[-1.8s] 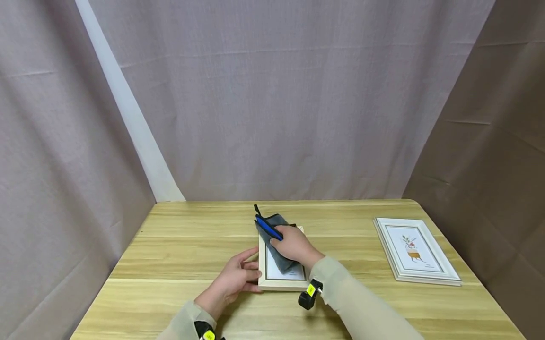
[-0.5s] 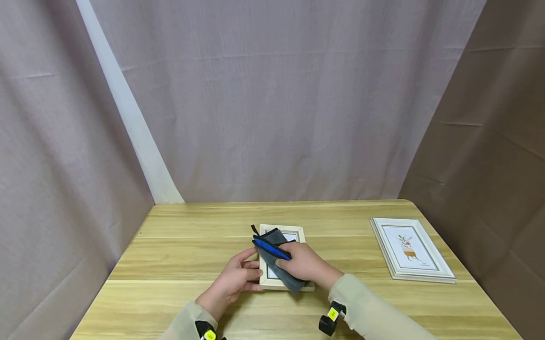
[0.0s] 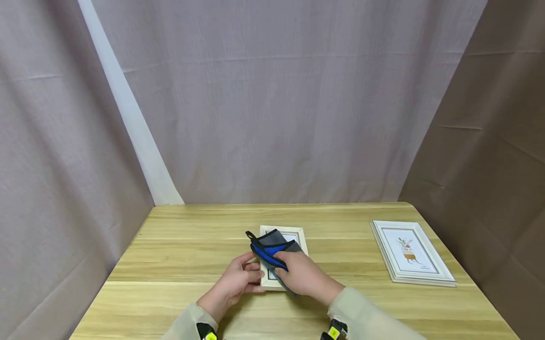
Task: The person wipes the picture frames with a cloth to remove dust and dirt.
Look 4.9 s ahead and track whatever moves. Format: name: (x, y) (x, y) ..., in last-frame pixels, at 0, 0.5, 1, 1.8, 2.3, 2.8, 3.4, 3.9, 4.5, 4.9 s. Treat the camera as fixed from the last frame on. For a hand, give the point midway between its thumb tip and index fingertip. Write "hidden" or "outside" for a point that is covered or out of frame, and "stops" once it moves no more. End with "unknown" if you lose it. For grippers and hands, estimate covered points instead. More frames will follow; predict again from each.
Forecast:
gray and blue cleaning cloth: (274, 255) (275, 249) (271, 239) (274, 236) (283, 236) (286, 240) (289, 248) (294, 259) (295, 258) (291, 261)
right hand: (283, 262) (279, 255) (277, 243) (284, 236) (296, 232) (299, 233) (300, 244) (304, 254) (305, 253) (301, 259)

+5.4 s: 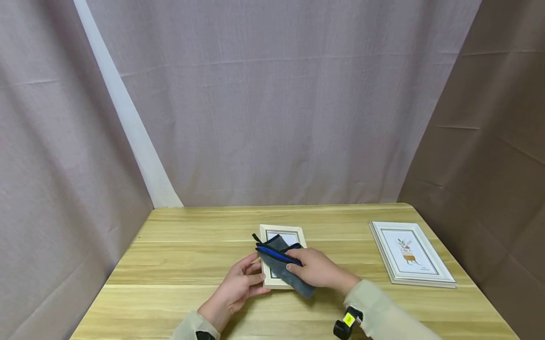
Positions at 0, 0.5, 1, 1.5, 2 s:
gray and blue cleaning cloth: (284, 263) (278, 262) (275, 258) (274, 245) hidden
right hand: (293, 260) (287, 261) (286, 255) (283, 239) unknown

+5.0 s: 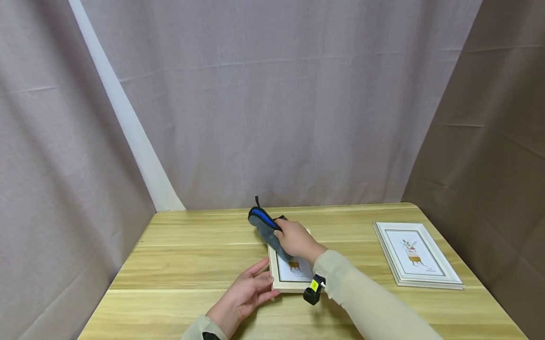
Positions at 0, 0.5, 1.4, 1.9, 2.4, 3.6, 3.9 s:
gray and blue cleaning cloth: (271, 232) (273, 242) (275, 259) (280, 263) (277, 262) (272, 230) hidden
right hand: (283, 227) (284, 238) (288, 259) (294, 264) (290, 262) (285, 226) unknown

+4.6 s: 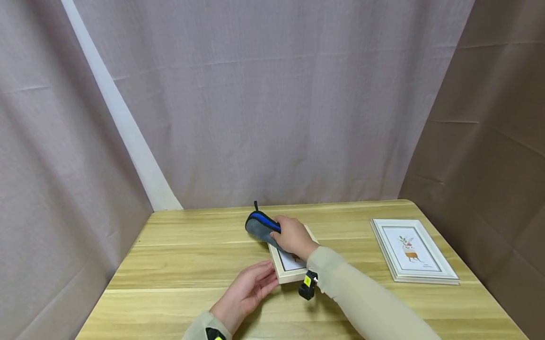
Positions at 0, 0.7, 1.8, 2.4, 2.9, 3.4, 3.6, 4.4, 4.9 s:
gray and blue cleaning cloth: (267, 230) (272, 233) (283, 256) (287, 263) (286, 268) (287, 268) (288, 267) (301, 269) (311, 266)
right hand: (281, 227) (284, 229) (298, 251) (300, 263) (295, 272) (297, 269) (298, 270) (313, 264) (323, 260)

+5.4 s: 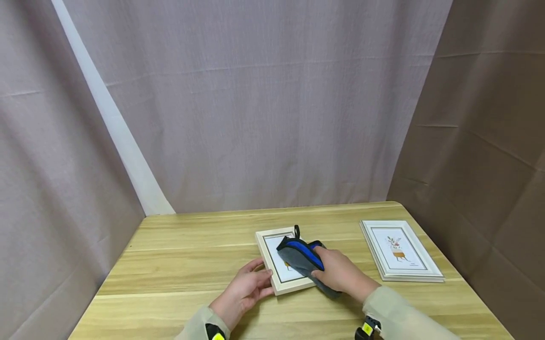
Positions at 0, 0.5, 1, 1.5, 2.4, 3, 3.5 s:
gray and blue cleaning cloth: (307, 263) (311, 259) (310, 259) (305, 259) (284, 266) (282, 268) hidden
right hand: (321, 260) (325, 258) (324, 259) (319, 261) (293, 267) (288, 265) unknown

